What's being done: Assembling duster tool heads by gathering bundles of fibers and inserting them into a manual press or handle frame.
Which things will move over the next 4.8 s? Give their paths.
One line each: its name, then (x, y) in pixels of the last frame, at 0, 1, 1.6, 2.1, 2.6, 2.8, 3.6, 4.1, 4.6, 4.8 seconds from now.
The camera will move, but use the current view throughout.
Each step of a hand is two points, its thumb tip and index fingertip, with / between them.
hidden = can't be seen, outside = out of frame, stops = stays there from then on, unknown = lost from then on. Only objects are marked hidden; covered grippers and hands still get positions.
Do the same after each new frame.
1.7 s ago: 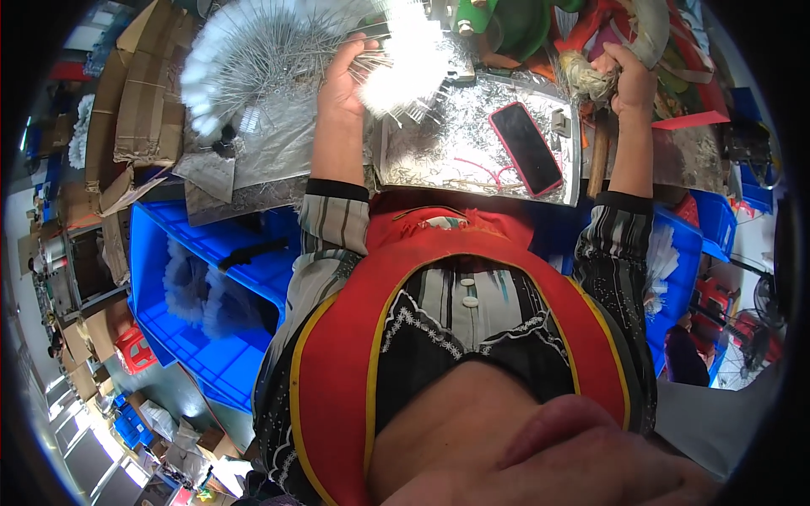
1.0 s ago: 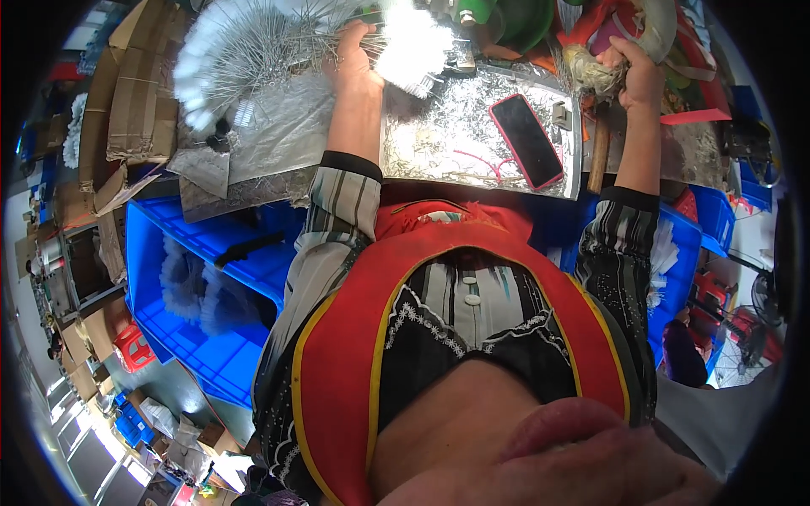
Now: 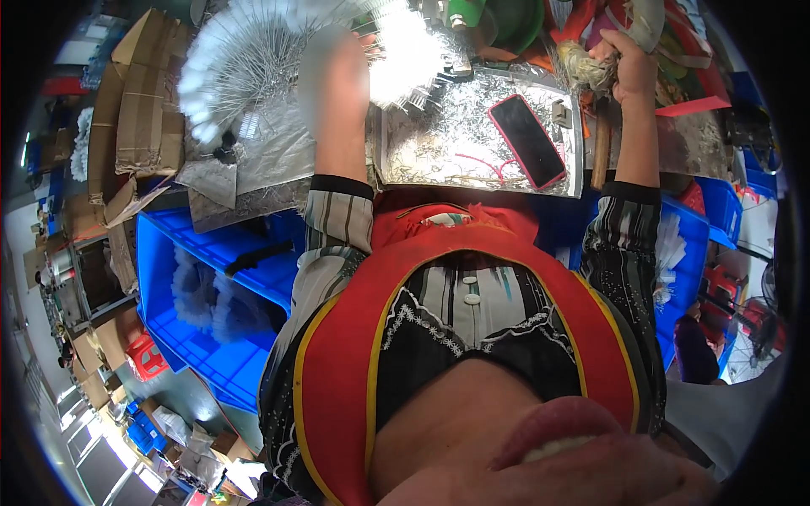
left hand: (361, 45)/(359, 34) (368, 36)/(359, 32) (379, 31)/(371, 22) (362, 43)/(358, 26) (369, 37)/(360, 21) (368, 36)/(359, 21) (368, 31)/(357, 20) (368, 39)/(360, 25) stops

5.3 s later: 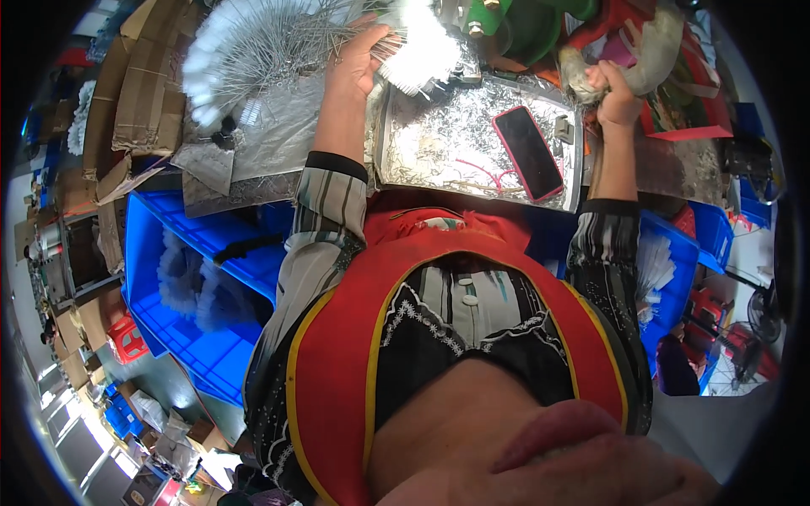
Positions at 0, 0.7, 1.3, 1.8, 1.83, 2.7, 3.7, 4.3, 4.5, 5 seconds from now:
left hand: (383, 28)/(376, 16) (385, 28)/(370, 20) (374, 36)/(363, 24) (380, 35)/(369, 24) (379, 35)/(368, 24) (376, 34)/(370, 23) (383, 31)/(364, 17) (376, 33)/(354, 25) (373, 28)/(359, 23) (385, 30)/(381, 27)
right hand: (606, 60)/(602, 72) (628, 42)/(638, 67) (622, 45)/(628, 67) (625, 45)/(632, 67) (626, 42)/(634, 65) (618, 49)/(622, 72) (613, 55)/(613, 73) (627, 41)/(636, 65) (616, 52)/(613, 68) (620, 47)/(624, 68)

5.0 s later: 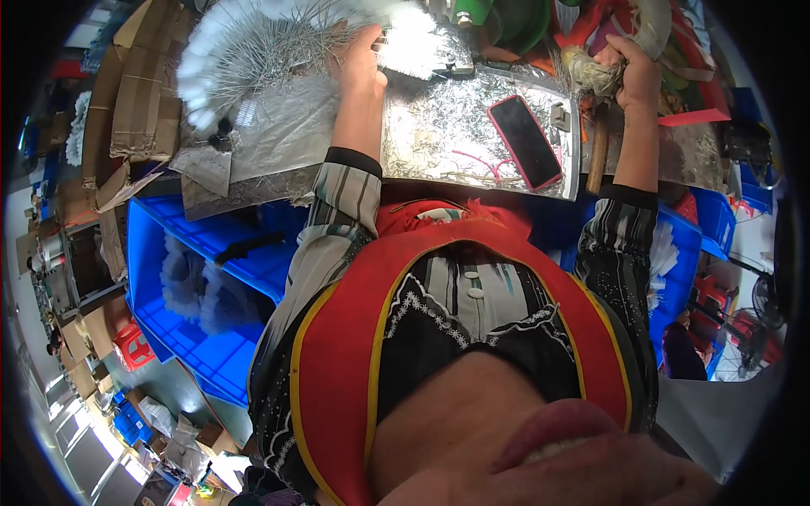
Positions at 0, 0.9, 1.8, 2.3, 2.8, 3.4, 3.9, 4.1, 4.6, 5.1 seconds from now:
left hand: (378, 27)/(374, 25) (371, 24)/(365, 22) (375, 23)/(373, 23) (375, 23)/(372, 24) (368, 20)/(360, 19) (382, 18)/(369, 15) (379, 18)/(354, 17) (380, 14)/(367, 13) (380, 11)/(390, 13) (390, 19)/(383, 16)
right hand: (612, 36)/(617, 57) (599, 46)/(599, 63) (620, 24)/(634, 49) (614, 32)/(619, 49) (617, 33)/(624, 55) (601, 50)/(601, 68) (611, 37)/(617, 60) (617, 33)/(627, 56) (617, 25)/(626, 44) (612, 38)/(617, 59)

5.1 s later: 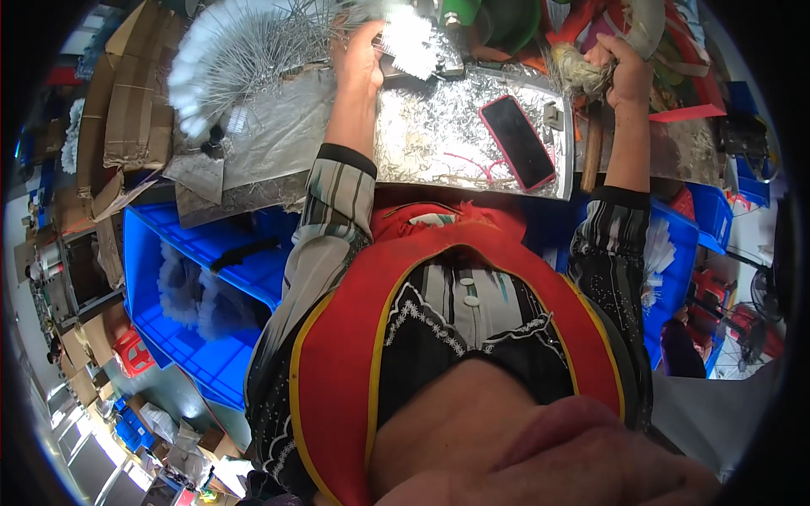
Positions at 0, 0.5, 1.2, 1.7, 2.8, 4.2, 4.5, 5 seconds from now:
bundle of white wire-stem brushes: (404, 38) (404, 42) (404, 39) (407, 33) (413, 36) (402, 28) (399, 25) (390, 19)
left hand: (382, 21)/(375, 17) (376, 26)/(354, 20) (378, 18)/(382, 23) (379, 15)/(357, 10) (379, 20)/(383, 20) (380, 24)/(380, 28) (367, 24)/(370, 26) (360, 25)/(360, 25)

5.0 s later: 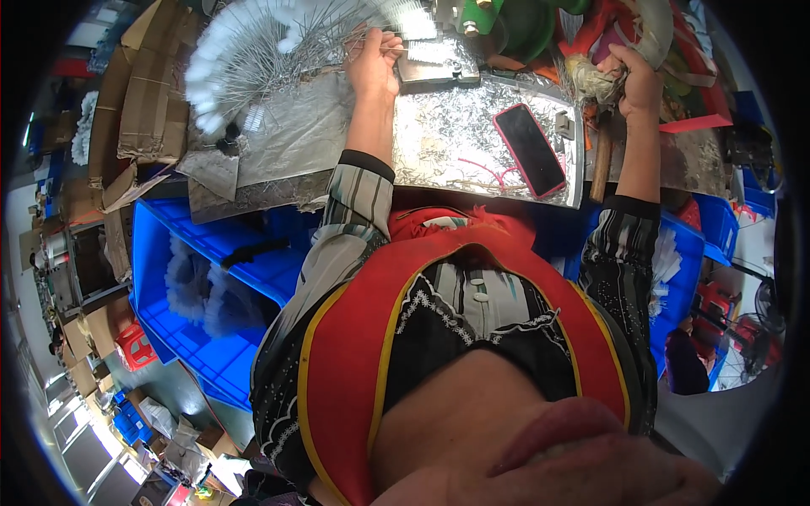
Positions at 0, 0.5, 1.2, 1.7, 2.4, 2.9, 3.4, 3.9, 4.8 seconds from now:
bundle of white wire-stem brushes: (405, 25) (405, 26) (401, 23) (400, 23) (346, 25) (336, 31) (357, 31) (425, 98) (666, 298)
cloth-wrapped red press handwheel: (626, 52) (626, 48) (627, 49) (628, 47) (614, 40) stops
left hand: (376, 30)/(376, 30) (379, 28)/(379, 29) (363, 24)/(361, 25) (363, 26)/(362, 26) (367, 42)/(361, 38) (347, 115)/(349, 109) (342, 79)/(330, 73) (298, 110)/(300, 96) (358, 90)/(361, 81)
right hand: (615, 47)/(614, 57) (621, 41)/(629, 60) (618, 41)/(624, 63) (617, 40)/(624, 59) (496, 87)/(482, 92) (351, 38)/(334, 43) (337, 59)/(326, 66) (374, 167)/(373, 168) (707, 272)/(696, 273)

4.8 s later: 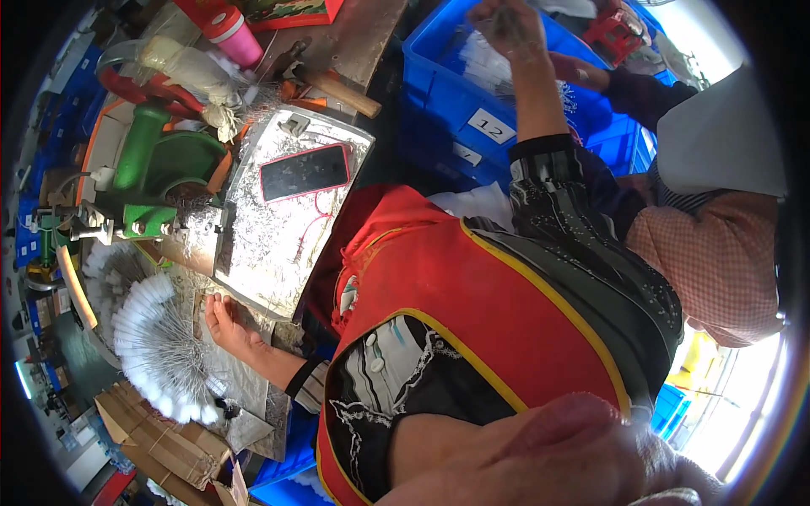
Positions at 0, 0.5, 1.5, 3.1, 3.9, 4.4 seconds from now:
bundle of white wire-stem brushes: (504, 53) (509, 39) (427, 41) stops
left hand: (218, 310)/(213, 302) (218, 318)/(215, 313) (193, 371)/(207, 381) (205, 385)/(204, 376) (247, 361)/(253, 358) (339, 117)/(317, 90)
right hand: outside/(485, 4) (538, 11)/(518, 12) (314, 244)/(339, 238) (478, 43)/(439, 17) (257, 303)/(253, 297) (501, 18)/outside

